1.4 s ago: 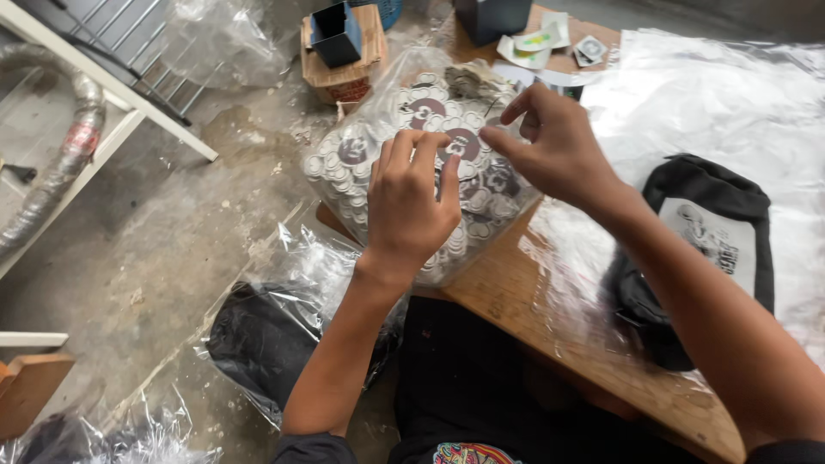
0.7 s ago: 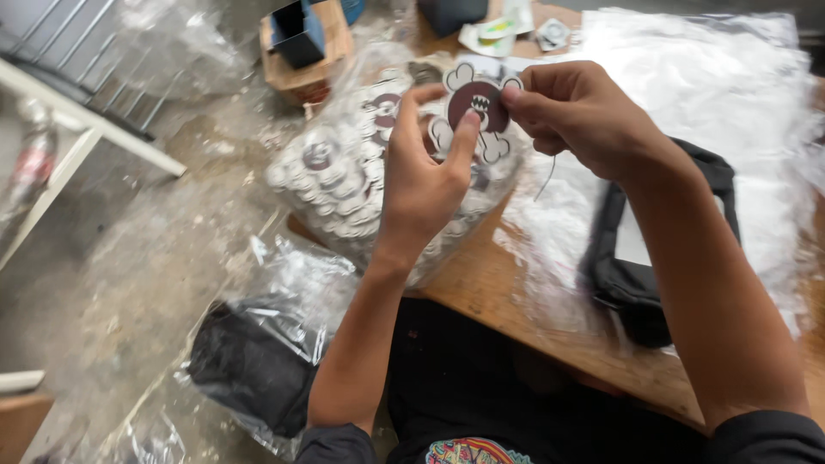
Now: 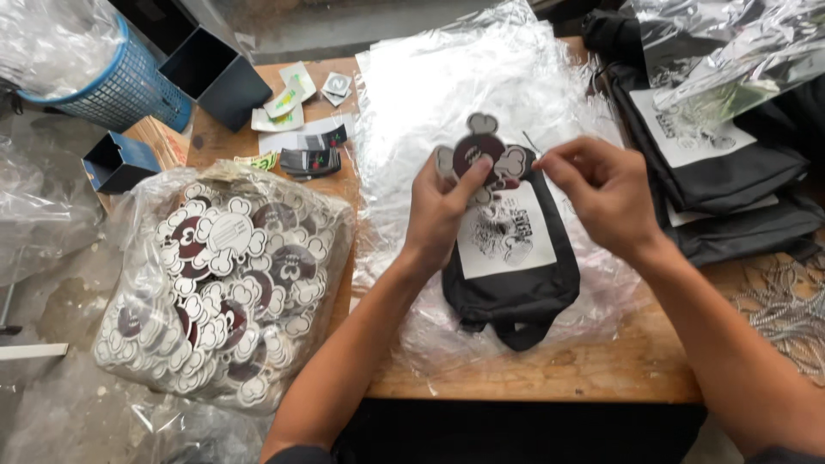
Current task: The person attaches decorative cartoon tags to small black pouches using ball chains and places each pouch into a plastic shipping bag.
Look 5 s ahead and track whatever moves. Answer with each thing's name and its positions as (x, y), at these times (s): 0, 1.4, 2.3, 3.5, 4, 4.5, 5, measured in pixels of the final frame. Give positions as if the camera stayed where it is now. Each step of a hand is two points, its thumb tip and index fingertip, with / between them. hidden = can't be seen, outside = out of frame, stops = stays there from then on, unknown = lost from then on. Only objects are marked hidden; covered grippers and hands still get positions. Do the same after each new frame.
maroon skull-and-crossbones cartoon tag: (480, 159) (489, 181) (499, 188) (568, 182) (581, 199) (562, 244) (556, 241)
silver ball chain: (532, 150) (506, 192) (540, 189) hidden hidden hidden hidden
black pouch with white printed patch: (508, 245) (508, 245) (508, 245) (490, 153) stops
left hand: (489, 158)/(481, 160) (493, 191)/(467, 204) (505, 198)/(477, 206) (505, 254)/(536, 217) (518, 258)/(520, 255) (526, 222)/(507, 234) (519, 219)/(513, 230)
right hand: (544, 159)/(539, 158) (515, 200)/(513, 195) (564, 158)/(561, 159) (573, 184)/(578, 181) (556, 250)/(558, 249) (542, 236)/(536, 232) (538, 234)/(533, 223)

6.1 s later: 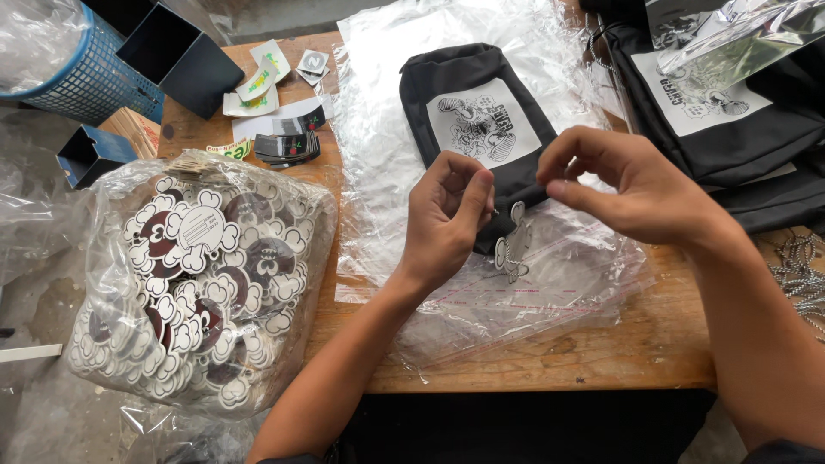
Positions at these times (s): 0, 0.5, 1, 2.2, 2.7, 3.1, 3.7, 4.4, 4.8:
maroon skull-and-crossbones cartoon tag: (514, 245) (518, 247) (510, 251) (542, 237) (531, 243) (526, 240) (529, 236) (526, 247) (525, 255)
silver ball chain: (505, 213) (492, 208) hidden (536, 214) (527, 208) (520, 190) (516, 181) (529, 205) (515, 208)
left hand: (490, 174)/(487, 185) (478, 169)/(475, 179) (477, 164)/(480, 175) (500, 182)/(512, 172) (515, 186)/(521, 176) (516, 187)/(515, 177) (508, 178)/(510, 168) (516, 191)/(504, 174) (505, 193)/(507, 171)
right hand: (547, 191)/(541, 180) (510, 275)/(493, 261) (510, 236)/(499, 234) (566, 163)/(560, 169) (536, 167)/(527, 170) (520, 169)/(518, 164) (514, 176)/(511, 166) (523, 176)/(514, 179) (525, 192)/(522, 195)

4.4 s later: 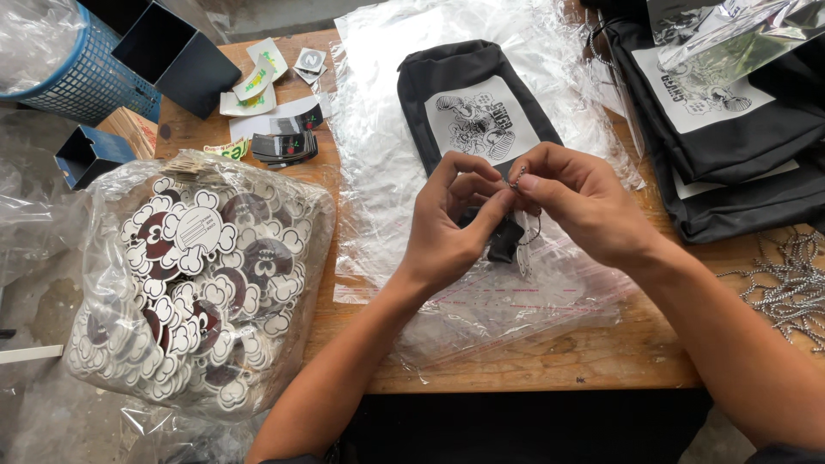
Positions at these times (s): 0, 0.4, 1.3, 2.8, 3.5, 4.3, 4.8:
maroon skull-and-crossbones cartoon tag: (523, 249) (522, 257) (527, 252) (535, 254) (534, 250) (531, 252) (522, 209)
silver ball chain: (526, 206) (512, 209) (523, 214) (506, 207) (506, 208) (518, 206) (516, 185)
left hand: (512, 192)/(501, 175) (502, 195)/(504, 172) (517, 211)/(514, 217) (499, 194)/(505, 197) (497, 193)/(503, 198) (512, 197)/(514, 196) (494, 184)/(500, 183)
right hand: (520, 177)/(511, 180) (523, 193)/(519, 196) (525, 204)/(526, 218) (512, 189)/(509, 198) (512, 189)/(509, 187) (530, 186)/(528, 193) (538, 171)/(533, 172)

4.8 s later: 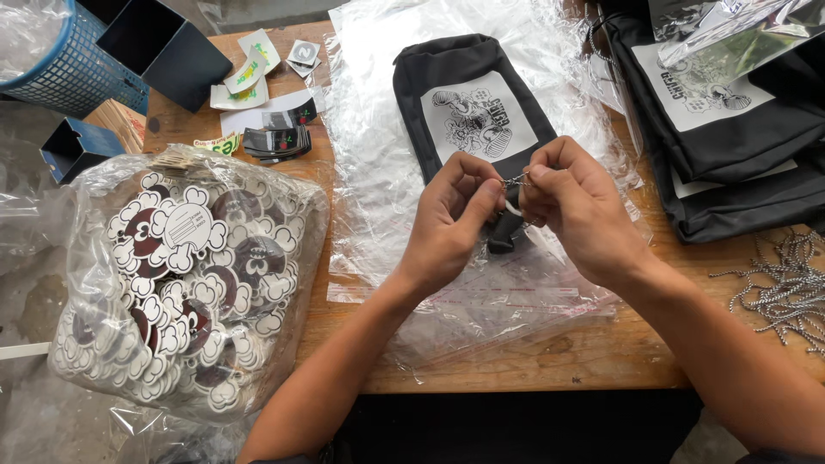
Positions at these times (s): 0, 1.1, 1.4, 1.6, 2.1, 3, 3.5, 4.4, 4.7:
maroon skull-and-crossbones cartoon tag: (521, 206) (510, 230) (554, 214) (566, 206) (522, 180) (472, 184) (465, 138) (438, 142) (438, 142)
silver ball chain: (514, 182) (499, 188) (499, 181) (509, 198) (514, 245) (489, 245) (480, 199) (461, 195) (461, 195)
left hand: (492, 181)/(498, 180) (482, 178)/(482, 180) (478, 176)/(481, 176) (495, 178)/(491, 165) (518, 262)/(478, 204) (528, 277)/(466, 234) (525, 293)/(474, 262) (249, 167)/(242, 164) (279, 147)/(276, 148)
right hand: (537, 168)/(532, 169) (506, 246)/(514, 208) (550, 189)/(555, 178) (627, 192)/(561, 171) (529, 180)/(536, 186) (492, 172)/(498, 187) (482, 130)/(494, 155) (301, 115)/(322, 107) (357, 81)/(389, 40)

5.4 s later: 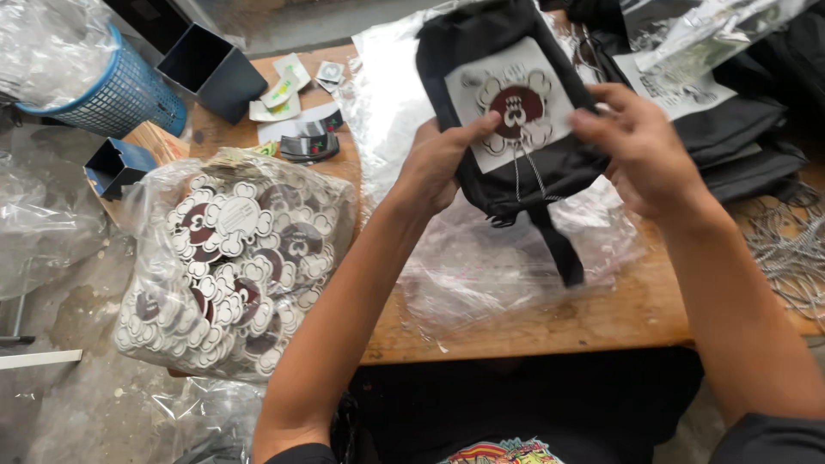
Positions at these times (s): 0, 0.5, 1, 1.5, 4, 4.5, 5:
maroon skull-and-crossbones cartoon tag: (516, 111) (701, 253) (723, 314) (711, 314) (794, 284) (655, 335) (579, 219)
silver ball chain: (528, 174) (716, 328) (755, 389) (748, 387) outside (721, 411) (595, 281)
black pouch with white printed patch: (511, 108) (687, 246) (710, 308) (699, 308) (773, 280) (644, 340) (575, 218)
clear plastic shipping bag: (503, 180) (503, 180) (503, 180) (486, 170) (524, 161) (532, 167) (523, 173)
left hand: (498, 116)/(495, 109) (561, 260)/(569, 246) (482, 199)/(472, 200) (502, 216)/(484, 190) (484, 208)/(468, 171) (516, 191)/(503, 193) (558, 252)/(571, 247)
right hand: (575, 118)/(570, 95) (715, 278)/(740, 233) (749, 333)/(764, 297) (740, 333)/(745, 297) outside/(789, 280) (703, 359)/(699, 316) (583, 238)/(610, 232)

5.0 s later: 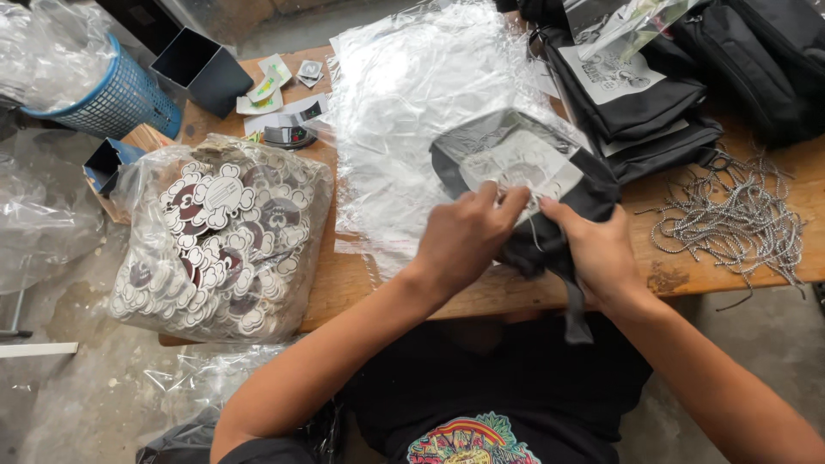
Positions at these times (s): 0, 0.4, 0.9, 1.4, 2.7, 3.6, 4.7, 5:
maroon skull-and-crossbones cartoon tag: (522, 182) (491, 150) (446, 105) (456, 91) (467, 98) stops
black pouch with white printed patch: (522, 184) (486, 151) (449, 111) (452, 97) (470, 99) stops
clear plastic shipping bag: (470, 142) (462, 141) (455, 139) (453, 139) (463, 145) stops
small black sticker label: (305, 112) (305, 112) (305, 112) (305, 112) (305, 112) hidden (278, 106) (311, 65)
left hand: (501, 207)/(509, 201) (442, 211)/(447, 179) (440, 195)/(458, 182) (387, 220)/(388, 180) (384, 230)/(376, 199) (452, 86)/(426, 41) (270, 133)/(268, 134) (333, 164)/(324, 150)
right hand: (525, 197)/(553, 195) (514, 180)/(517, 180) (477, 146)/(479, 140) (480, 123)/(478, 126) (440, 201)/(483, 166) (437, 163)/(470, 100) (295, 107)/(298, 94) (336, 64)/(329, 64)

